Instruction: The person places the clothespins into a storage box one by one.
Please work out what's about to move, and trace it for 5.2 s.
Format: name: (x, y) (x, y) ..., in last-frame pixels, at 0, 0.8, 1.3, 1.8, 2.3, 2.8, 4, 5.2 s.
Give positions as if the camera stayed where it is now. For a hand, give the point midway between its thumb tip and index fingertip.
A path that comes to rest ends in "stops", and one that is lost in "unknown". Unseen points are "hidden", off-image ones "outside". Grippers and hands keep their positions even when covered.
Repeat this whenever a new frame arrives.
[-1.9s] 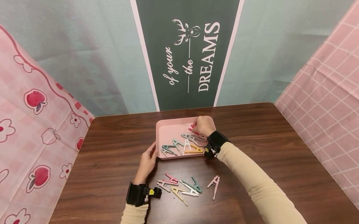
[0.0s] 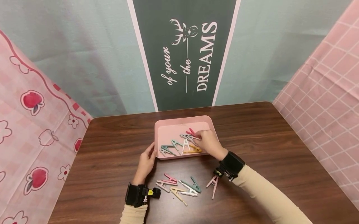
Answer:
pale pink clothespin: (214, 184) (214, 184) (214, 184) (214, 185) (213, 188) (212, 188) (210, 185) (202, 161)
right hand: (198, 140) (207, 154) (212, 174) (218, 183) (217, 191) (216, 191) (214, 187) (205, 163)

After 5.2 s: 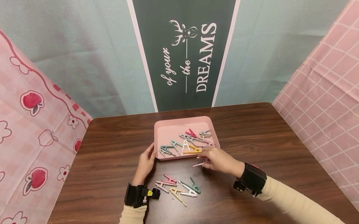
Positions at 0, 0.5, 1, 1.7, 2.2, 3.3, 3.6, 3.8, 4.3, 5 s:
pale pink clothespin: (201, 161) (198, 154) (191, 149) (184, 141) (179, 137) (176, 137) stops
right hand: (204, 164) (201, 158) (195, 150) (187, 142) (182, 138) (179, 138) (181, 138) (181, 138) (182, 138) (182, 148)

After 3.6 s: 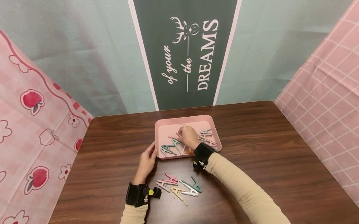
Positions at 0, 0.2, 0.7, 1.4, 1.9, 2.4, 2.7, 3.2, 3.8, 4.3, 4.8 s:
right hand: (182, 137) (182, 137) (183, 137) (184, 147) (180, 155) (177, 164) (174, 171) (170, 180) (170, 179) (172, 176) (172, 181)

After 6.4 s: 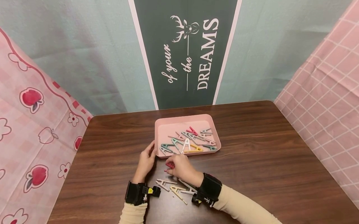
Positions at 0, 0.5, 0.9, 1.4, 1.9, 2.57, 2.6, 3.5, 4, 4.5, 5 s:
red clothespin: (170, 167) (176, 156) (183, 147) (192, 143) (199, 135) (203, 126) stops
right hand: (168, 170) (175, 159) (182, 150) (191, 146) (199, 138) (203, 128) (203, 128) (204, 127) (204, 128) (205, 128) (201, 131)

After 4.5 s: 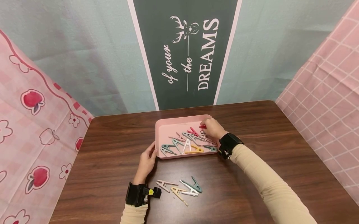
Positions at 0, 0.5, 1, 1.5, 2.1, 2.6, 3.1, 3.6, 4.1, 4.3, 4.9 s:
right hand: (205, 128) (202, 131) (200, 138) (197, 146) (198, 159) (196, 171) (194, 184) (195, 184) (194, 183) (193, 182) (195, 180)

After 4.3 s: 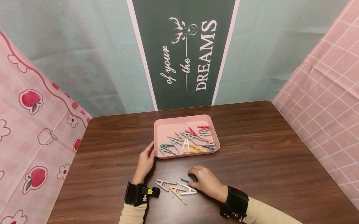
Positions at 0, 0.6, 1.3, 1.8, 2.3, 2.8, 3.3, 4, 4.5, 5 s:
teal clothespin: (191, 179) (192, 177) (193, 172) (197, 163) (200, 156) (202, 149) (205, 144) (205, 136) (206, 132) (207, 127)
right hand: (192, 182) (193, 179) (195, 172) (197, 164) (199, 157) (201, 151) (203, 146) (205, 138) (206, 133) (206, 128)

